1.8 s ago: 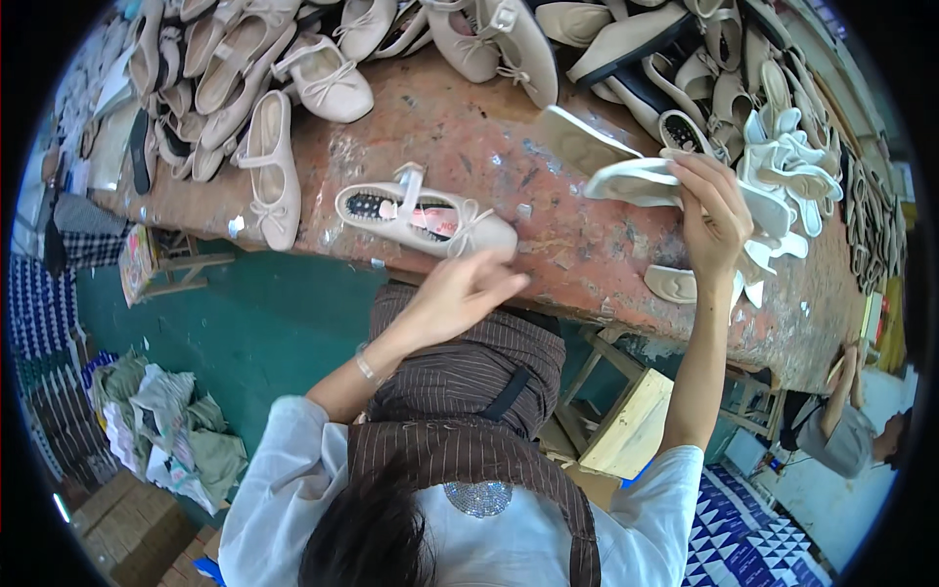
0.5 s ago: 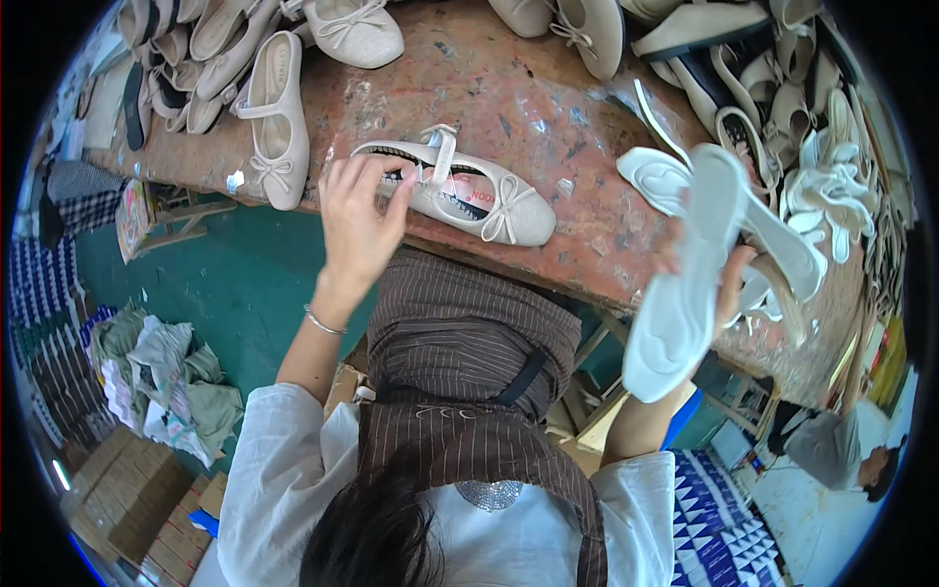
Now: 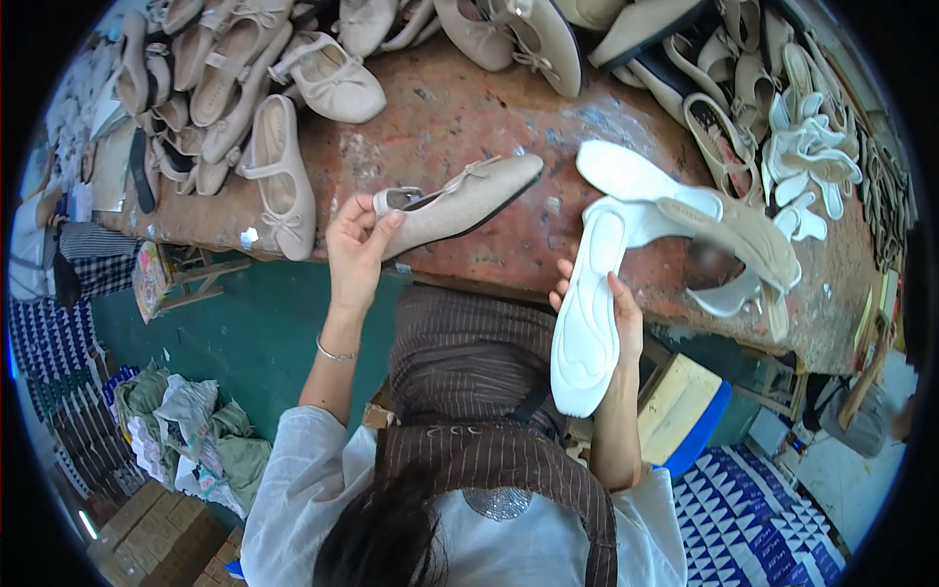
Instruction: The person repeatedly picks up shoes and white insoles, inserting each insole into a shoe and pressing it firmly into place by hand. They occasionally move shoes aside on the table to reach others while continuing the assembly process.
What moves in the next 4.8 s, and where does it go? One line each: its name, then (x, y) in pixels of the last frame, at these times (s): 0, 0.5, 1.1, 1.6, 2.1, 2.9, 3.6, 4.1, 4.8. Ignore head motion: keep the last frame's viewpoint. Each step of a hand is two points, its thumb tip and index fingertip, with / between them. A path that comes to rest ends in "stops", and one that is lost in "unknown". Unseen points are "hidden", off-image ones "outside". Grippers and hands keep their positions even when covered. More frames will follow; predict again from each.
beige bow shoe with strap: (452, 205) (405, 190) (458, 222) (461, 224) (459, 224) (457, 228) (468, 236) (492, 196) (499, 191)
white and beige insole: (588, 308) (582, 307) (617, 294) (508, 235) (483, 234) (453, 228) (479, 243) (493, 192) (500, 179)
left hand: (400, 213)/(396, 210) (359, 218)/(375, 194) (442, 256)/(433, 250) (403, 238)/(369, 210) (412, 240)/(374, 205) (409, 227)/(383, 204) (390, 214)/(385, 213) (433, 263)/(422, 260) (462, 174)/(451, 183)
right hand: (616, 277)/(577, 252) (621, 267)/(572, 248) (622, 281)/(601, 250) (490, 252)/(477, 230) (472, 252)/(462, 232) (438, 234)/(432, 226) (460, 261)/(429, 246) (525, 222)/(553, 172) (494, 194)/(531, 172)

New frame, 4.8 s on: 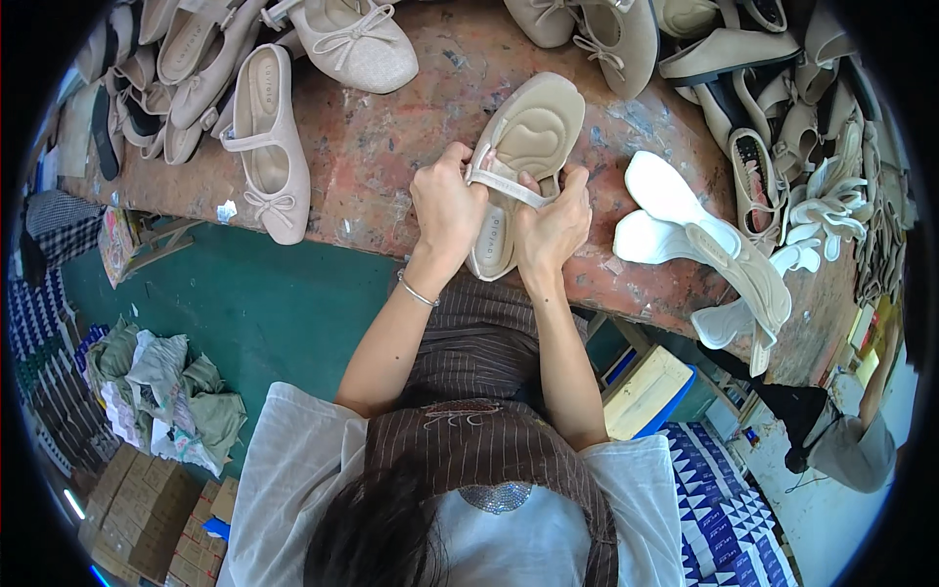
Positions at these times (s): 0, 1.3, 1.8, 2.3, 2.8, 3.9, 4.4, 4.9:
beige bow shoe with strap: (521, 176) (526, 162) (533, 166) (535, 162) (515, 176) (471, 223) (460, 235) hidden
white and beige insole: (525, 164) hidden hidden hidden (497, 207) (436, 207) (451, 243) hidden
left hand: (484, 153)/(468, 160) (530, 284)/(536, 247) (533, 289)/(533, 253) (527, 288)/(534, 245) (466, 264)/(476, 242) (389, 180)/(398, 169) (410, 290)/(421, 264) unknown
right hand: (516, 180)/(560, 163) (529, 173)/(521, 151) (530, 180)/(531, 145) (541, 168)/(543, 175) (515, 183)/(533, 158) (459, 256)/(426, 218) (523, 267)/(495, 245) (581, 279)/(572, 260)

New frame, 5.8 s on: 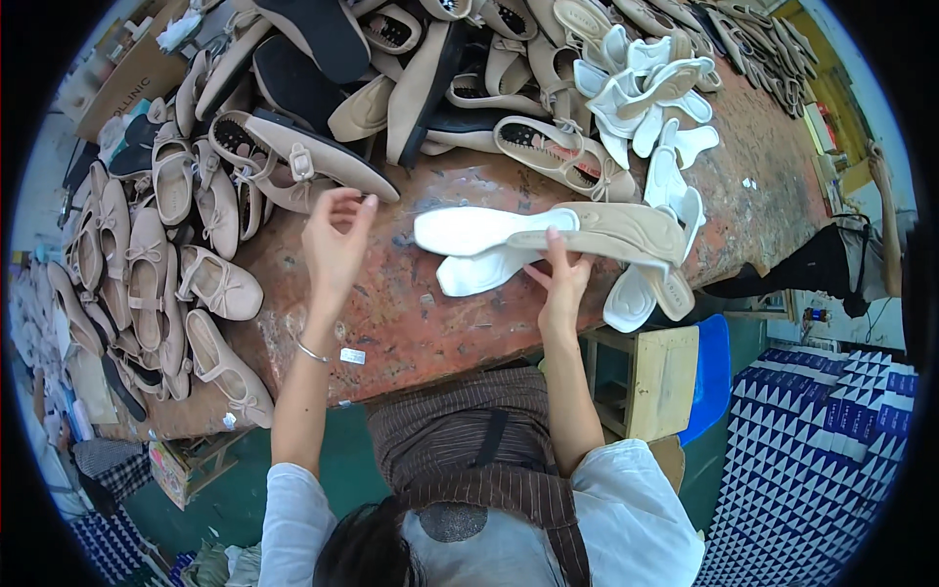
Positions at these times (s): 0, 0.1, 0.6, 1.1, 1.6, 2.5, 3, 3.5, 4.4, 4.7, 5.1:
beige bow shoe with strap: outside outside outside outside outside (389, 170) (321, 292) (298, 329) (335, 334) (369, 355) (349, 347)
white and beige insole: (616, 220) (616, 220) (564, 181) (493, 219) (457, 177) (464, 174) (464, 174) (474, 168) (505, 288) (460, 277) (423, 322)
white and beige insole: (590, 247) (582, 251) (557, 244) (515, 278) (554, 282) (541, 253) (542, 241) stops
white insole: (484, 229) (489, 224) (483, 205) (476, 184) stops
left hand: (373, 200)/(358, 195) (447, 235)/(429, 205) (500, 167)/(490, 153) (469, 246)/(476, 187) (469, 194)/(443, 156) (332, 255)/(317, 217) (311, 369)/(283, 339) (317, 385)/(328, 353) (322, 390)/(334, 366) (313, 374)/(316, 347) (303, 369)/(294, 354)
right hand: (554, 229)/(578, 226) (561, 231)/(567, 222) (550, 241)/(549, 203) (505, 291)/(494, 263) (539, 338)/(520, 303) (546, 249)/(548, 257) (476, 255)/(475, 244) (441, 215)/(485, 195) (488, 268)/(465, 264) (458, 317)/(464, 236) (429, 357)/(398, 317)

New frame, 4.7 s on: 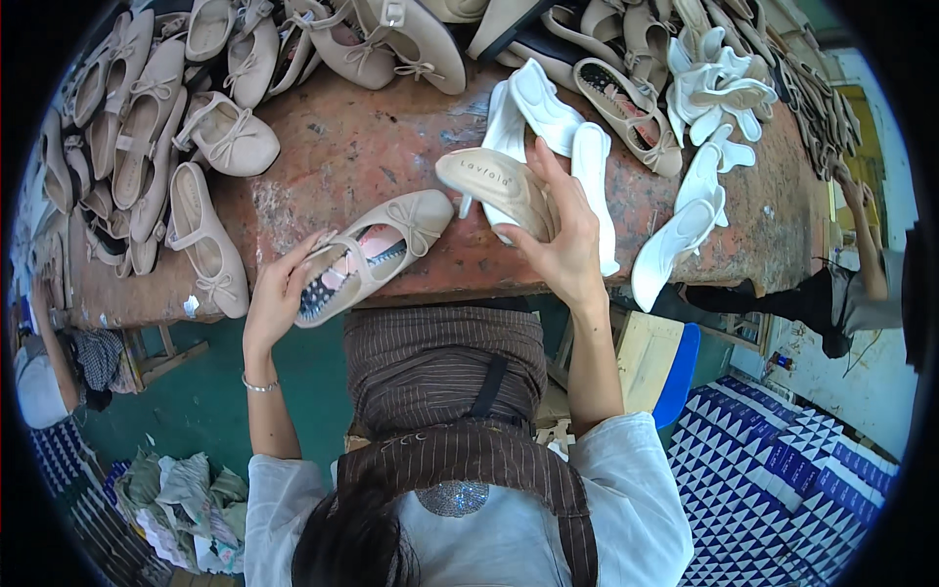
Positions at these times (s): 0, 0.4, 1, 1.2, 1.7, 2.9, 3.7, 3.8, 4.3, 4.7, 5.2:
beige bow shoe with strap: (371, 255) (355, 239) (348, 242) (348, 242) (348, 242) (348, 242) (355, 244) (355, 243) (355, 244) (361, 245) (363, 233)
white and beige insole: (672, 249) (672, 249) (672, 249) (683, 231) (662, 192) (440, 244) (364, 247) (363, 248) (367, 248) (383, 246) (371, 233)
white and beige insole: (502, 191) (451, 226) (545, 73) stops
white insole: (496, 135) (496, 135) (515, 155) (466, 159) (521, 135) (472, 151) hidden hidden hidden hidden hidden
left hand: (305, 262)/(315, 232) (298, 251)/(292, 232) (501, 182)/(478, 141) (463, 152)/(467, 126) (537, 151)/(530, 107) (296, 300)/(283, 279) (319, 269)/(289, 250) (315, 267)/(290, 250) (318, 260)/(294, 251) (303, 257)/(300, 256) (299, 259)/(299, 264)
right hand: (498, 227)/(538, 143) (458, 262)/(448, 202) (589, 179)/(592, 176) (651, 235)/(662, 230) (624, 236)/(657, 201) (461, 278)/(445, 215) (352, 256)/(341, 250) (352, 252)/(331, 248) (350, 257)/(336, 249) (360, 278)/(314, 266) (385, 247)/(365, 235)

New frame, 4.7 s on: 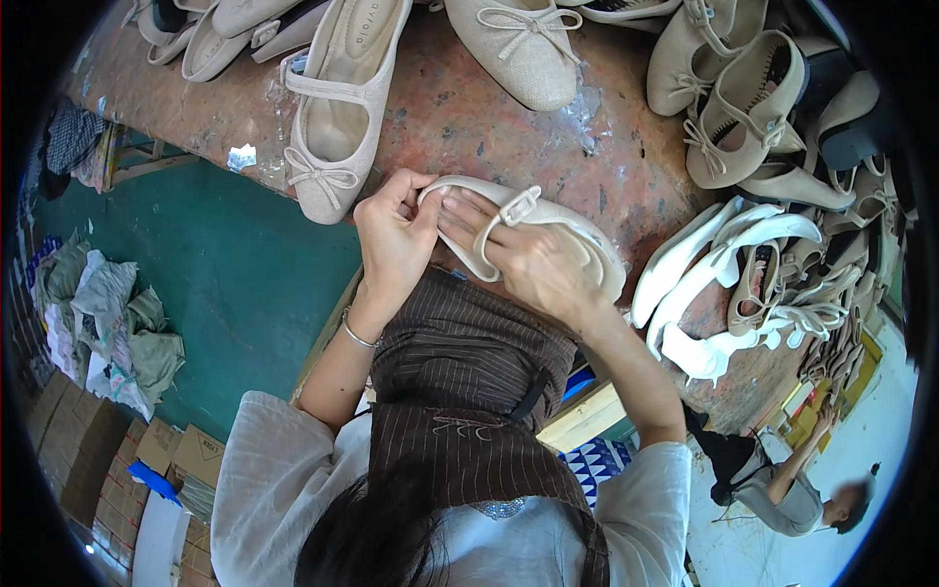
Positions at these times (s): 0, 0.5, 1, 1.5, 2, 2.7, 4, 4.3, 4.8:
beige bow shoe with strap: (521, 235) (530, 223) (575, 214) (576, 207) (577, 205) (574, 213) (490, 248) (487, 241) (494, 231)
white and beige insole: (536, 247) (540, 240) (583, 300) (583, 240) (587, 239) (591, 239) (493, 257) (485, 236) (501, 241)
left hand: (440, 191)/(434, 186) (436, 192)/(431, 197) (529, 330)/(546, 292) (520, 318)/(533, 280) (526, 320)/(538, 286) (523, 319)/(540, 287) (438, 194)/(442, 166) (444, 172)/(448, 168) (450, 148)/(447, 147)
right hand: (495, 263)/(458, 220) (545, 257)/(534, 229) (572, 292)/(584, 282) (558, 244)/(579, 202) (554, 232)/(571, 202) (541, 253)/(563, 214) (488, 332)/(508, 269) (441, 304)/(454, 219) (482, 296)/(517, 259)

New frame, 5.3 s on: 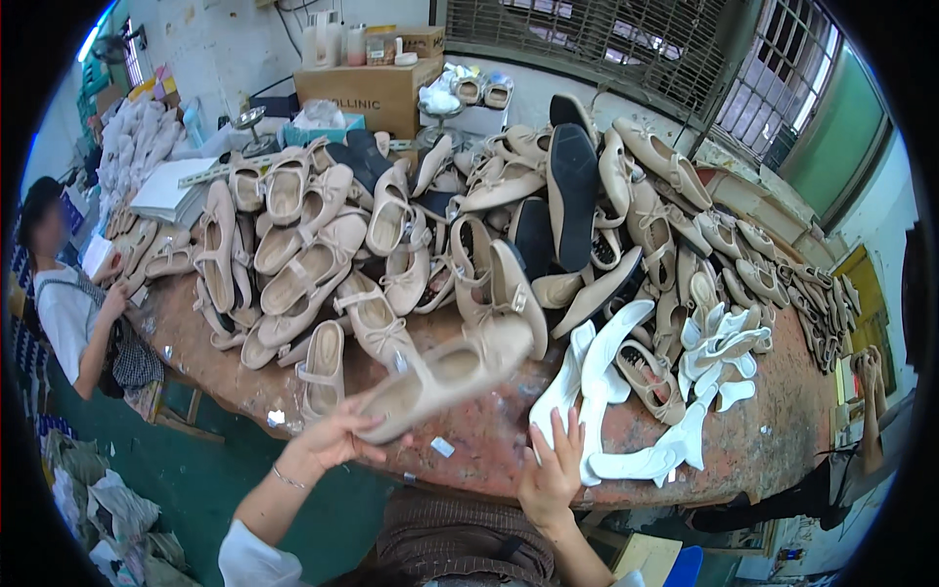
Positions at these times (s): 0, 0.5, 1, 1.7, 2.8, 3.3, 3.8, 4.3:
beige bow shoe with strap: (516, 293) (516, 293) (516, 293) (513, 301) (462, 447) stops
white and beige insole: (609, 345) (609, 345) (609, 345) (638, 384) (489, 458) (456, 448) (461, 450) (469, 449)
left hand: (374, 408)/(399, 386) (473, 138)/(453, 128) (578, 495)/(619, 500) (507, 300)/(495, 281) (409, 457)/(389, 433) (417, 450)/(400, 428) (414, 445)/(401, 437) (398, 430)/(393, 431)
right hand: (529, 454)/(525, 430) (567, 458)/(561, 441) (587, 436)/(589, 426) (632, 376)/(631, 360) (478, 467)/(470, 455) (441, 449)/(434, 443) (446, 461)/(436, 447) (447, 465)/(433, 455)

